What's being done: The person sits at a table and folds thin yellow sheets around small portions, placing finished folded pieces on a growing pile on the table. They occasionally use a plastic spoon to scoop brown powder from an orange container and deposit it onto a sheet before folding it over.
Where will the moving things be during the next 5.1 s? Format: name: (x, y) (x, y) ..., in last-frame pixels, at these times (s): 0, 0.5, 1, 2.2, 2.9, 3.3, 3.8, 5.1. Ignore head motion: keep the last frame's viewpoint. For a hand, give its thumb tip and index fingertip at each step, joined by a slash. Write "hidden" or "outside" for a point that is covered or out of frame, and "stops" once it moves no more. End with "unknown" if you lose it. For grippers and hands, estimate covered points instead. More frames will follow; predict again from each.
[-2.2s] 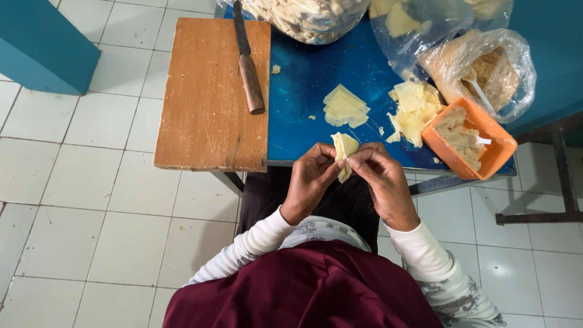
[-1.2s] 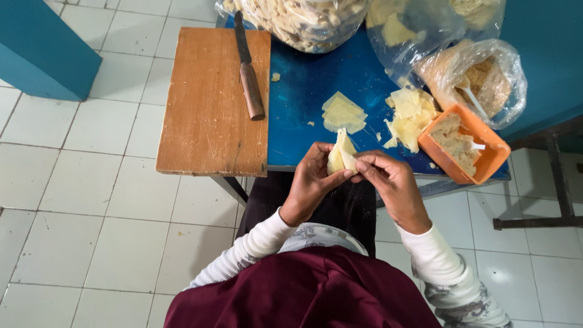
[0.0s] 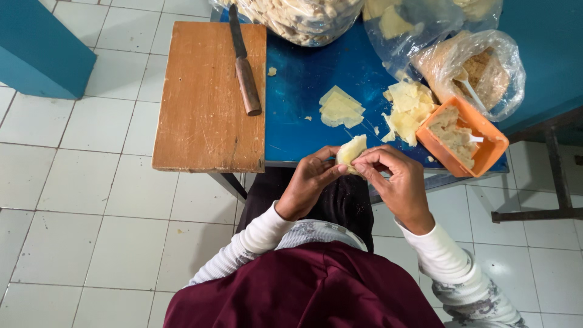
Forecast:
stack of thin yellow sheets: (351, 152) (350, 157) (346, 160) (347, 168) (349, 163) (347, 166) (321, 165) (311, 150)
thin yellow sheet: hidden hidden hidden hidden hidden hidden (365, 115) (345, 132)
left hand: (345, 167)/(351, 153) (347, 171)/(353, 157) (345, 168)/(342, 147) (344, 169)/(338, 149) (340, 169)/(342, 153) (343, 163)/(335, 161) (311, 166)/(303, 164) (291, 149)/(294, 152)
right hand: (357, 165)/(358, 161) (357, 165)/(353, 163) (356, 169)/(357, 167) (364, 166)/(363, 166) (363, 159)/(357, 144) (362, 160)/(355, 155) (375, 106)/(367, 102) (353, 140)/(353, 127)

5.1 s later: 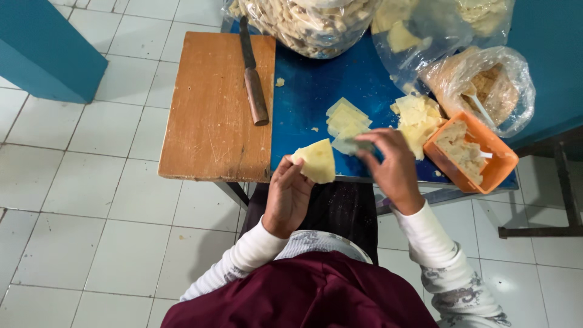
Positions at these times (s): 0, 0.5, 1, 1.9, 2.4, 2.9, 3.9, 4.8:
stack of thin yellow sheets: (316, 160) (313, 166) (317, 167) (332, 161) (339, 167) (323, 173) (326, 171) (319, 169)
thin yellow sheet: (351, 143) (372, 109) (351, 125) (349, 127) (349, 127) (349, 127) hidden hidden
thin yellow sheet: hidden hidden hidden hidden hidden (370, 110) (347, 131) hidden
left hand: (296, 158)/(300, 162) (292, 164)/(295, 164) (297, 164)/(295, 165) (327, 159)/(324, 156) (340, 165)/(334, 159) (319, 166)/(316, 166) (330, 160)/(320, 164) (301, 157)/(306, 165)
right hand: (358, 151)/(359, 138) (379, 107)/(379, 108) (346, 142)/(346, 139) (346, 160)/(343, 161) (352, 151)/(351, 153) (372, 117)/(370, 115) (342, 160)/(342, 151) (355, 153)/(353, 149)

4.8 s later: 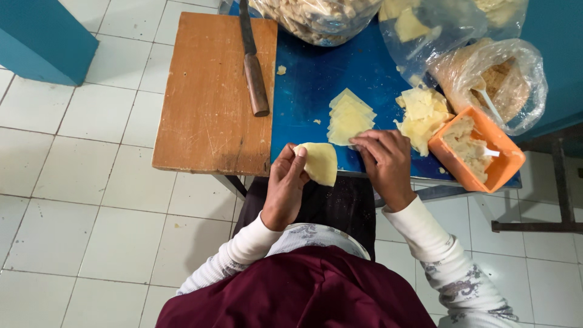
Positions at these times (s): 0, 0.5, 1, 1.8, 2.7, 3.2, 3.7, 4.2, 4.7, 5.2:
stack of thin yellow sheets: (319, 162) (334, 152) (337, 141) (336, 146) (337, 156) (325, 159) (307, 160) (322, 154) (332, 152) (335, 154)
thin yellow sheet: hidden hidden hidden hidden hidden (365, 149) (349, 137) (348, 140) (348, 134) hidden
left hand: (301, 149)/(306, 157) (312, 143)/(321, 150) (331, 148)/(334, 149) (338, 153)/(334, 153) (332, 154)/(332, 151) (318, 154)/(310, 156) (301, 159)/(292, 159) (302, 150)/(310, 153) (327, 156)/(327, 157) (337, 158)/(334, 155)
right hand: (356, 146)/(354, 142) (353, 150)/(357, 138) (344, 153)/(347, 146) (345, 153)/(345, 151) (349, 156)/(344, 154) (383, 146)/(377, 142) (351, 149)/(352, 147) (350, 154)/(349, 144) (346, 159)/(343, 159) (348, 164)/(345, 163)

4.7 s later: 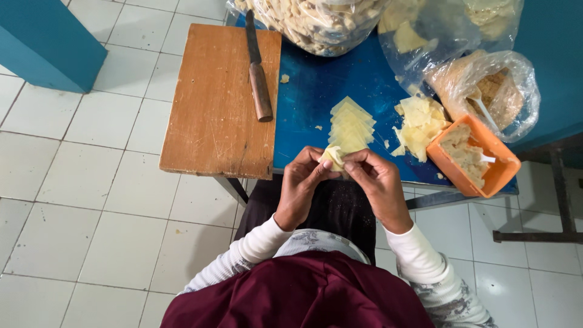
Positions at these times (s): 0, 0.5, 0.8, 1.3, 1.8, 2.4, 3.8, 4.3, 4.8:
stack of thin yellow sheets: (332, 159) (336, 160) (338, 162) (329, 161) (305, 164) (316, 168) (351, 158) stops
thin yellow sheet: hidden hidden hidden (363, 159) (348, 155) (349, 159) hidden hidden hidden
left hand: (328, 161)/(328, 163) (338, 164)/(335, 161) (339, 164)/(336, 161) (320, 162)/(313, 164) (299, 167)/(292, 164) (309, 169)/(297, 161) (510, 320)/(576, 267) (347, 175)/(353, 161) (311, 179)/(309, 178)
right hand: (347, 165)/(344, 165) (348, 170)/(345, 169) (349, 166)/(346, 167) (381, 158)/(378, 157) (356, 161)/(358, 159) (340, 176)/(347, 161) (517, 87)/(510, 74) (493, 149)/(485, 143) (453, 205)/(470, 168)

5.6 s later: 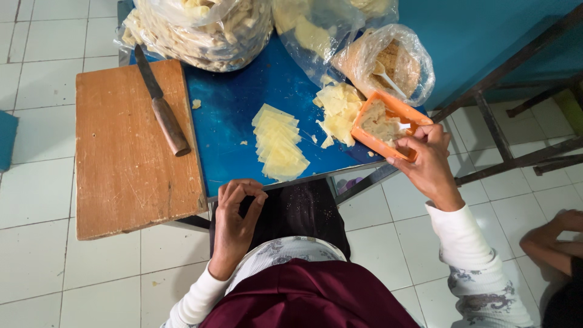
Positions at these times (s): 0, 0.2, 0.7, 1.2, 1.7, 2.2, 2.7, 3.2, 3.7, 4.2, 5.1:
left hand: (264, 198)/(262, 196) (266, 199)/(264, 197) (270, 200)/(267, 196) (273, 193)/(272, 182) (275, 189)/(274, 173) (272, 188)/(273, 172) (291, 186)/(284, 159) (292, 181)/(287, 159) (309, 176)/(290, 157) (312, 179)/(288, 161) (297, 154)/(277, 131)
right hand: (389, 164)/(398, 147) (387, 162)/(401, 142) (387, 163)/(400, 139) (389, 162)/(402, 152) (390, 164)/(401, 150) (387, 159)/(402, 144) (322, 159)/(293, 146) (327, 154)/(289, 147) (323, 144)/(291, 131) (323, 133)/(290, 120) (318, 108)/(277, 101)

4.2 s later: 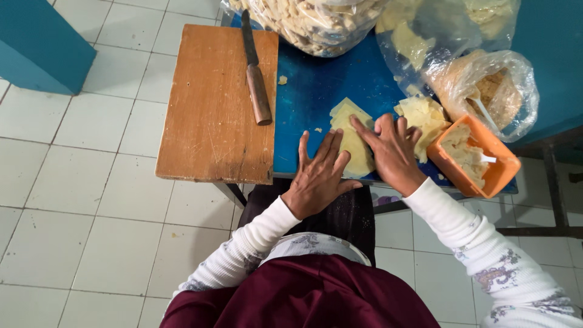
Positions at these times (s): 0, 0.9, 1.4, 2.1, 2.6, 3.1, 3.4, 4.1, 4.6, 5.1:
white plastic spoon: (479, 104) (479, 104) (479, 104) (479, 104) (479, 104) (479, 104) (479, 104) (469, 105) (471, 114) (488, 109)
left hand: (360, 183)/(341, 158) (350, 154)/(338, 127) (351, 152)/(339, 127) (348, 150)/(338, 125) (338, 144)/(332, 129) (329, 144)/(326, 128) (328, 144)/(324, 128) (327, 144)/(324, 128) (327, 144)/(325, 128) (327, 149)/(322, 135)
right hand: (380, 142)/(352, 120) (383, 116)/(345, 98) (385, 112)/(353, 92) (367, 132)/(342, 111) (453, 193)/(468, 166) (455, 191)/(457, 185) (471, 182)/(485, 157) (480, 121)/(483, 120) (485, 121)/(486, 117) (506, 129)/(503, 126)

